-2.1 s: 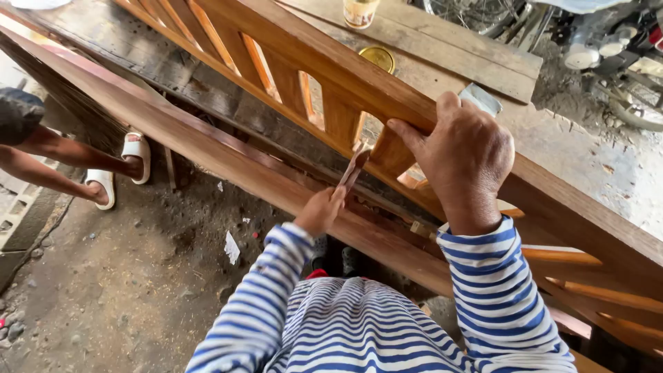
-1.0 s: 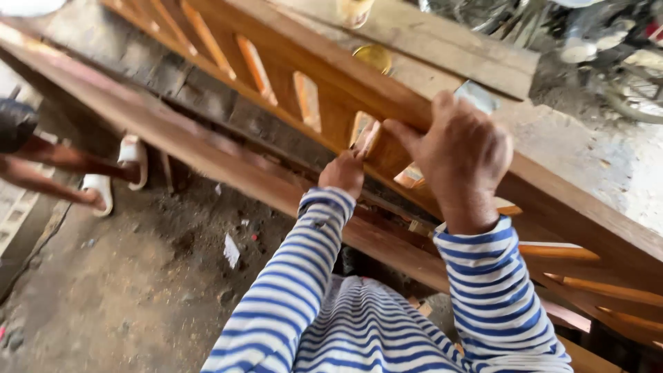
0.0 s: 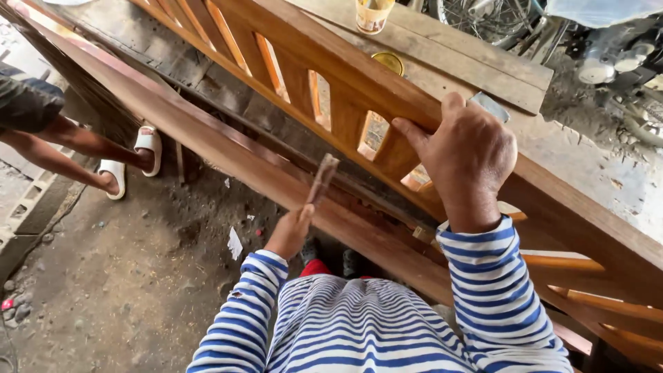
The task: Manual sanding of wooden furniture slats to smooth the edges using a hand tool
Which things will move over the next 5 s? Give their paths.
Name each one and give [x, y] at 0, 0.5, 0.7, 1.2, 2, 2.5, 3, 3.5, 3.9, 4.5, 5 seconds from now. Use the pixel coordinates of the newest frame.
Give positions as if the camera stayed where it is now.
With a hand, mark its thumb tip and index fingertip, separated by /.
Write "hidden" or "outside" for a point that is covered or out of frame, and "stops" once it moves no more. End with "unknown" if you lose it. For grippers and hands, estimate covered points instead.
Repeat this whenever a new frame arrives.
sandpaper-wrapped hand file: [319, 186] [315, 133] [316, 120] [324, 123] [318, 126] [323, 127] [320, 116] [314, 120] [323, 125] stops
varnished slatted wooden panel: [402, 132] [395, 126] [393, 126] [388, 120] [385, 123] [389, 123] [386, 119] [387, 120] [384, 120] [387, 122] [386, 127]
left hand: [310, 206]/[313, 223] [310, 149]/[308, 164] [316, 122]/[308, 140] [322, 128]/[320, 147] [317, 130]/[310, 146] [323, 128]/[324, 153] [323, 115]/[312, 133] [310, 124]/[312, 147] [323, 129]/[318, 146] [316, 136]/[309, 151] [317, 134]/[312, 152]
right hand: [392, 118]/[453, 123] [393, 119]/[449, 128] [389, 118]/[443, 117] [363, 104]/[415, 95] [363, 103]/[415, 98] [361, 105]/[415, 96] [363, 102]/[414, 95] [363, 99]/[420, 95] [361, 106]/[414, 99] stops

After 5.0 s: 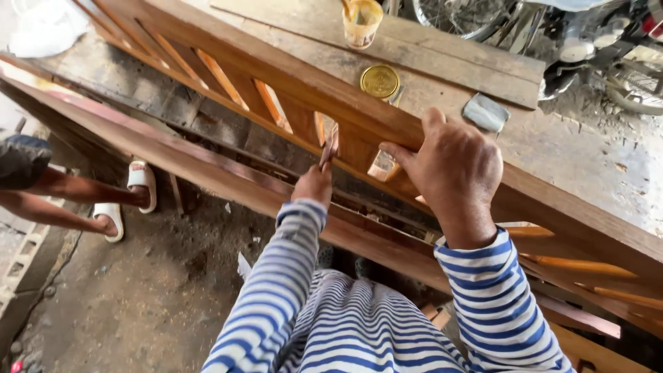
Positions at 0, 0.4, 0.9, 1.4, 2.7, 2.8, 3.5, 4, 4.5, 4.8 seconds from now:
sandpaper-wrapped hand file: [327, 154] [332, 140] [303, 194] [329, 140] [264, 137] [263, 134] [282, 114] [282, 116] [284, 121] [280, 118]
varnished slatted wooden panel: [410, 161] [409, 155] [410, 153] [407, 151] [359, 120] stops
left hand: [327, 162]/[323, 179] [335, 141]/[328, 158] [296, 218]/[298, 227] [332, 141]/[323, 159] [259, 158]/[258, 176] [259, 152]/[256, 169] [284, 113]/[276, 133] [281, 117]/[272, 130] [285, 116]/[285, 144] [278, 117]/[283, 120]
right hand: [381, 145]/[434, 134] [381, 142]/[438, 127] [385, 136]/[444, 128] [384, 134]/[440, 127] [387, 127]/[449, 127] [388, 128]/[450, 129] [387, 132]/[447, 126] [390, 133]/[448, 128] [380, 143]/[438, 145] [382, 142]/[442, 145]

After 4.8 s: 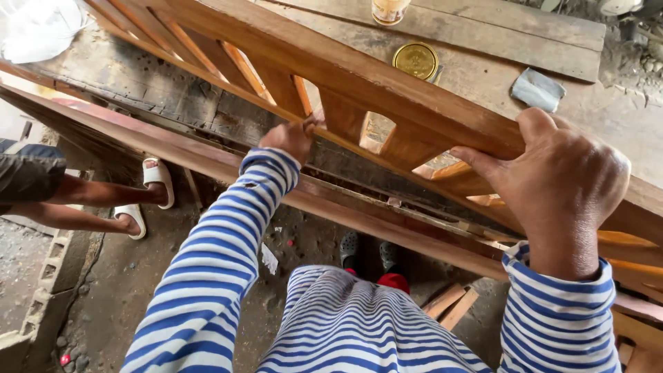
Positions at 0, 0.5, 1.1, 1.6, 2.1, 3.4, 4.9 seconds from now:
sandpaper-wrapped hand file: [313, 121] [317, 127] [368, 213] [475, 216] [484, 194] [485, 207] [484, 184]
varnished slatted wooden panel: [416, 130] [414, 133] [423, 152] [498, 180] [528, 189] [549, 197] [529, 189]
left hand: [312, 121]/[315, 122] [313, 129]/[317, 155] [351, 234]/[351, 253] [463, 239]/[448, 245] [488, 202]/[464, 215] [485, 221]/[461, 231] [488, 189]/[474, 211]
right hand: [450, 152]/[528, 155] [447, 152]/[525, 152] [478, 167]/[533, 143] [637, 237]/outside [641, 236]/outside [650, 236]/outside [642, 221]/outside

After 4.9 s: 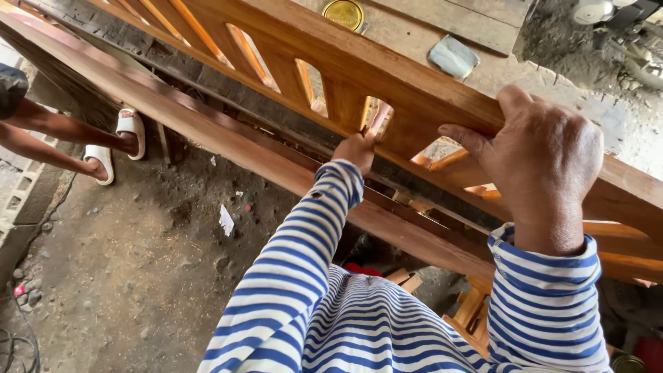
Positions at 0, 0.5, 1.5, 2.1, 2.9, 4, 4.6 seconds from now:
sandpaper-wrapped hand file: [373, 127] [370, 129] [359, 147] [332, 169] [379, 177] [420, 170] [405, 193]
varnished slatted wooden panel: [347, 91] [353, 91] [352, 81] [356, 77] [362, 100] [369, 112] [369, 113]
left hand: [372, 129]/[367, 155] [374, 128]/[365, 156] [348, 162]/[338, 179] [316, 189]/[311, 196] [364, 200]/[360, 199] [415, 191]/[408, 196] [394, 218]/[394, 229]
right hand: [438, 129]/[510, 122] [439, 133]/[506, 121] [447, 120]/[516, 116] [451, 124]/[526, 125] [451, 145]/[508, 145] [522, 187]/[582, 179] [523, 187]/[582, 177]

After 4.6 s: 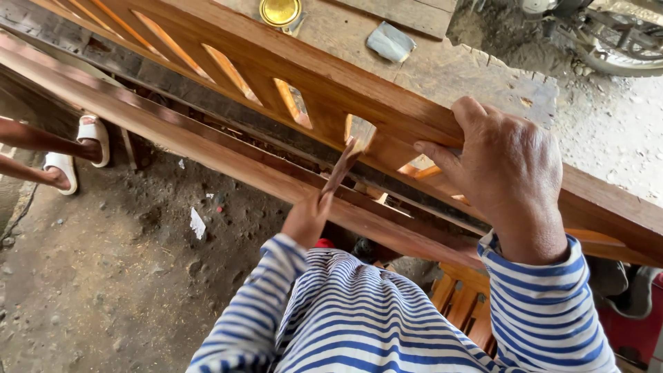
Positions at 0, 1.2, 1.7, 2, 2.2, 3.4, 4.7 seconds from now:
sandpaper-wrapped hand file: [340, 171] [300, 116] [300, 121] [308, 131] [303, 132] [304, 133] [302, 117]
varnished slatted wooden panel: [263, 80] [262, 68] [274, 65] [281, 65] [279, 66] [274, 66] [265, 71]
left hand: [329, 196]/[333, 208] [307, 118]/[314, 139] [306, 123]/[291, 130] [309, 121]/[310, 147] [306, 131]/[302, 162] [302, 142]/[308, 166] [303, 116]/[298, 138]
right hand: [419, 147]/[469, 132] [383, 126]/[433, 113] [387, 128]/[436, 112] [387, 129]/[430, 106] [387, 133]/[434, 111] [389, 127]/[435, 108] [387, 123]/[438, 110]

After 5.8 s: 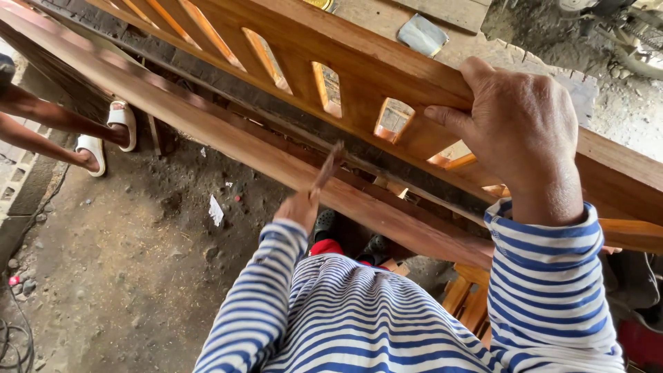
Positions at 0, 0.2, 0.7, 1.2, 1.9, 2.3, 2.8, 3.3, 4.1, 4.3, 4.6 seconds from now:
sandpaper-wrapped hand file: [326, 172] [334, 184] [379, 130] [376, 142] [283, 76] outside outside outside [370, 152] [362, 145] [347, 155]
varnished slatted wooden panel: [300, 65] [300, 67] [294, 61] [298, 60] [287, 54] [204, 9] outside outside outside stops
left hand: [317, 192]/[315, 210] [324, 212]/[321, 220] [375, 145]/[366, 159] [373, 150]/[364, 172] [258, 133]/[274, 163] outside outside outside [316, 9]/[303, 9] [314, 8]/[309, 2] [316, 10]/[295, 7]
right hand: [426, 110]/[477, 90] [428, 111]/[476, 90] [420, 109]/[473, 87] [422, 109]/[469, 80] [416, 87]/[476, 75] [432, 53]/[476, 75] outside outside [362, 164]/[363, 174] [361, 151]/[351, 153] [351, 156]/[336, 156]

